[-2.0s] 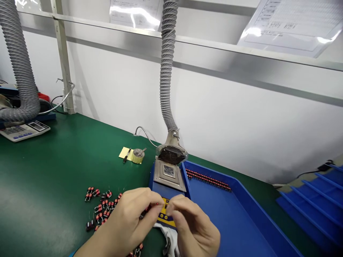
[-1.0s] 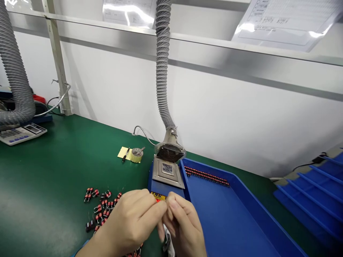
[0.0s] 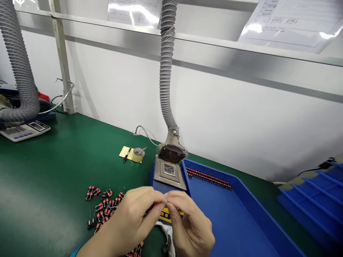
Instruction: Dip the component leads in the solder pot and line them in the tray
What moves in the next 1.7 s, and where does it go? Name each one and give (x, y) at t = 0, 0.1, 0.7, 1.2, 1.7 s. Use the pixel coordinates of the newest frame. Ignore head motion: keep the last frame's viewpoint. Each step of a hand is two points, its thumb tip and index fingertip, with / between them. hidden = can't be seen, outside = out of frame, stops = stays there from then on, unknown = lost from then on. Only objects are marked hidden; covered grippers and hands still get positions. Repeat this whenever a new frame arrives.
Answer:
red and black coil component: hidden hidden hidden (148, 206) (151, 189)
left hand: (161, 199)/(167, 210) (163, 202)/(169, 213) (164, 206)/(170, 217) (163, 204)/(165, 219) (160, 196)/(162, 175)
right hand: (169, 202)/(165, 207) (172, 197)/(168, 215) (174, 198)/(171, 224) (169, 207)/(168, 211) (170, 197)/(167, 195)

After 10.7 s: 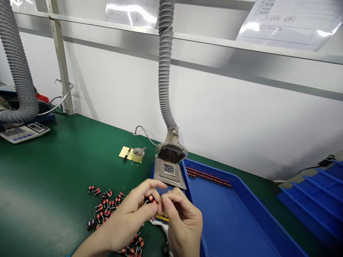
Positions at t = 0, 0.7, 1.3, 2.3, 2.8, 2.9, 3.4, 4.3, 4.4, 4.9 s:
red and black coil component: (152, 200) (143, 196) (143, 195) (144, 202) (145, 206) (145, 208) (145, 207) (145, 209) (145, 209) (144, 205)
left hand: (162, 201)/(166, 191) (156, 193)/(155, 204) (158, 191)/(155, 203) (159, 202)/(163, 212) (157, 200)/(161, 210) (158, 200)/(162, 210) (158, 198)/(161, 210) (158, 199)/(162, 211) (157, 199)/(161, 210) (156, 197)/(161, 207)
right hand: (162, 196)/(158, 205) (161, 198)/(161, 196) (165, 201)/(161, 203) (167, 202)/(163, 211) (167, 203)/(163, 202) (166, 204)/(162, 205) (167, 206)/(163, 203) (179, 202)/(171, 214) (170, 206)/(166, 206) (172, 204)/(168, 205)

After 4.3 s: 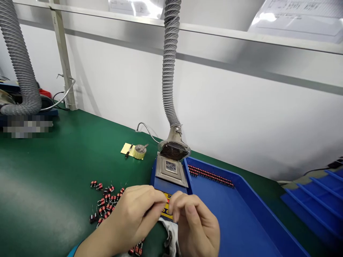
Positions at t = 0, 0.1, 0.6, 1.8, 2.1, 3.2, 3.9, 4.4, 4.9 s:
red and black coil component: (147, 205) (147, 205) (146, 202) (147, 202) (147, 202) (148, 202) (153, 189) (155, 185) (148, 192)
left hand: (161, 198)/(166, 209) (161, 197)/(165, 208) (159, 195)/(164, 206) (161, 198)/(166, 209) (162, 200)/(164, 210) (163, 199)/(166, 210) (162, 194)/(164, 179) (160, 187)/(164, 171) (155, 179)/(157, 181)
right hand: (183, 201)/(175, 213) (173, 205)/(169, 205) (176, 202)/(172, 203) (183, 197)/(175, 218) (168, 202)/(168, 203) (169, 207)/(170, 203) (178, 194)/(175, 203) (159, 187)/(158, 179) (151, 186)/(151, 182)

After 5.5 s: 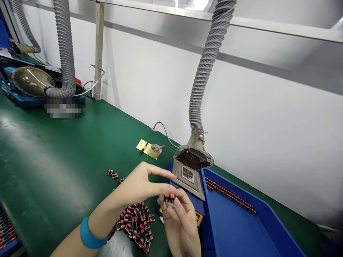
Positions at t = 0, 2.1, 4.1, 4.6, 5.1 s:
red and black coil component: (169, 198) (190, 165) (221, 192) hidden hidden
right hand: (175, 196)/(172, 193) (192, 164)/(192, 162) (220, 187)/(219, 188) unknown

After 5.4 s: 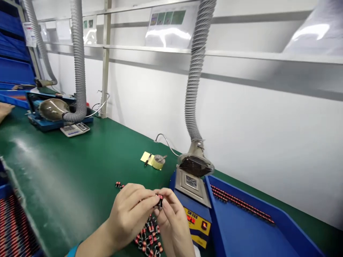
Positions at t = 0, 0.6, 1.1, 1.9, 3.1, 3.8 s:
red and black coil component: (159, 200) (179, 201) (174, 200) (190, 216) (177, 203) (175, 205)
left hand: (149, 201)/(159, 201) (186, 182)/(187, 189) (181, 180)/(179, 183) (201, 227)/(199, 196) (191, 205)/(189, 214) (189, 204)/(187, 215)
right hand: (162, 196)/(159, 192) (185, 202)/(185, 198) (180, 201)/(183, 202) (214, 209)/(208, 222) (192, 207)/(192, 210) (195, 216)/(194, 209)

